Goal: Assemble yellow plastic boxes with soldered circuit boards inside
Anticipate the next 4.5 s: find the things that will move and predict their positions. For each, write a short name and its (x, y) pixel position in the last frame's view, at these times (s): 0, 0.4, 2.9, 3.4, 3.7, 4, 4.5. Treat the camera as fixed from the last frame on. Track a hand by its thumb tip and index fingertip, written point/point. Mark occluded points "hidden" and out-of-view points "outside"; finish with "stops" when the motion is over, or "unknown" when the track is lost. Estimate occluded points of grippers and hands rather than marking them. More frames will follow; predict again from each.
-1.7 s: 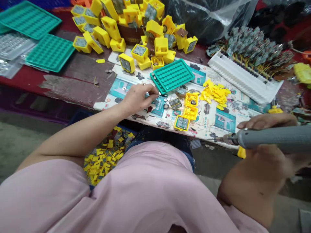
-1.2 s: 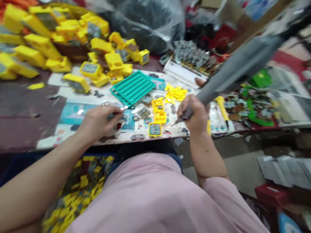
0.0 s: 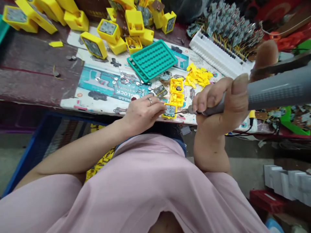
grey electric screwdriver: hidden (263, 105) (286, 83) stops
left hand: (164, 109)/(163, 111) (173, 115)/(169, 116) (158, 90)/(155, 90) (161, 89)/(162, 90) (161, 86)/(162, 86) (159, 84)/(162, 83) (160, 86)/(164, 86)

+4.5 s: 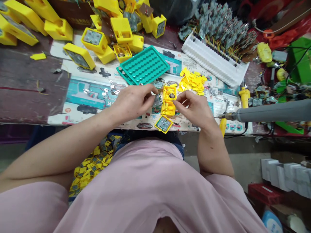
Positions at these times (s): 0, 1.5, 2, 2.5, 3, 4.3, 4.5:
yellow plastic box: (168, 109) (168, 108) (166, 109) (168, 108) (161, 106) (158, 103) (158, 102)
small grey circuit board: (157, 102) (149, 106) (149, 106) (154, 109) (154, 88) (169, 101) (168, 99)
left hand: (153, 96)/(158, 94) (145, 100)/(149, 100) (146, 101)/(150, 101) (151, 106)/(154, 101) (148, 87)/(157, 80) (152, 105)/(163, 99) (152, 105)/(160, 101)
right hand: (173, 103)/(175, 104) (172, 105)/(173, 105) (175, 107)/(172, 111) (174, 106)/(173, 107) (166, 109)/(165, 106) (170, 108)/(165, 95) (169, 106)/(165, 93)

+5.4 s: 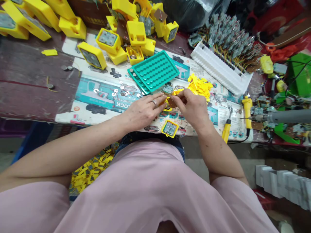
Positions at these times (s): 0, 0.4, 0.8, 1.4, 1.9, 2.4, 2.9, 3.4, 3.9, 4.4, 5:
small grey circuit board: (173, 102) (172, 102) (172, 104) (170, 103) (165, 95) (167, 99) (167, 101) (166, 105) (165, 107) (165, 107) (166, 111)
left hand: (158, 110)/(166, 105) (158, 113)/(166, 107) (160, 110)/(166, 107) (159, 110)/(165, 107) (160, 110)/(165, 107) (159, 111)/(166, 105) (160, 110)/(166, 107) (158, 112)/(162, 110) (158, 110)/(163, 107) (157, 110)/(162, 108) (161, 114)/(165, 110)
right hand: (170, 97)/(176, 99) (171, 95)/(174, 93) (170, 100)/(168, 102) (170, 106)/(166, 103) (165, 96)/(163, 94) (165, 93)/(164, 93) (166, 94)/(164, 96) (165, 98)/(163, 100) (166, 104)/(166, 102) (165, 112)/(166, 108) (167, 116)/(167, 112)

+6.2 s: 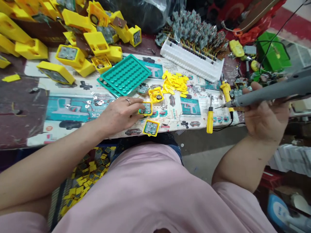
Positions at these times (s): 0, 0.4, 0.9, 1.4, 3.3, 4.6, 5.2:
grey electric screwdriver: (270, 93) hidden hidden hidden hidden hidden (242, 83)
left hand: (142, 112)/(144, 110) (143, 115)/(143, 110) (142, 111)/(144, 110) (115, 107)/(117, 109) (143, 114)/(146, 109) (141, 112)/(146, 112) (148, 93)/(144, 90)
right hand: (255, 103)/(278, 81) (233, 125)/(268, 80) unknown

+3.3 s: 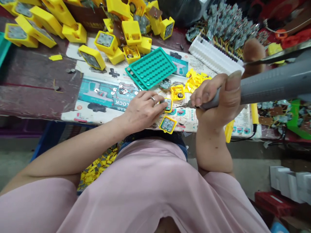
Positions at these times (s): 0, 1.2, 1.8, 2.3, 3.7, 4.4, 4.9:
grey electric screwdriver: (258, 87) hidden (295, 95) (309, 117) stops
yellow plastic box: (178, 93) (178, 93) (178, 93) (178, 93) (177, 99) (179, 99) (179, 100)
small grey circuit board: (165, 84) (165, 84) (168, 81) (170, 77) (190, 98) (189, 98) (180, 92)
left hand: (162, 109)/(165, 105) (160, 107)/(164, 108) (170, 89)/(166, 85) (167, 85)/(172, 83) (175, 101)/(181, 92) (177, 102)/(175, 101) (175, 103)/(175, 100)

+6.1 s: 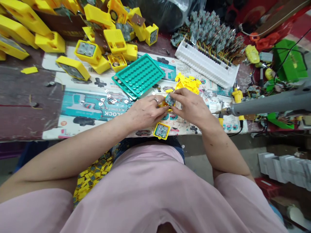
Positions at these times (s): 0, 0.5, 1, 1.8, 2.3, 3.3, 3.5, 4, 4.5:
grey electric screwdriver: (270, 104) (270, 104) (270, 104) (270, 104) (270, 104) (270, 104) (270, 104) (270, 104) (270, 121)
small grey circuit board: (170, 100) (171, 101) (171, 101) (169, 105) stops
left hand: (167, 113)/(166, 108) (166, 112)/(167, 108) (166, 112)/(165, 108) (163, 111)/(166, 99) (164, 110)/(167, 96) (165, 111)/(165, 107) stops
right hand: (173, 106)/(169, 98) (173, 107)/(171, 103) (174, 107)/(172, 104) (174, 113)/(172, 110) (173, 112)/(171, 111) (170, 109)/(168, 110) (170, 108)/(169, 109) unknown

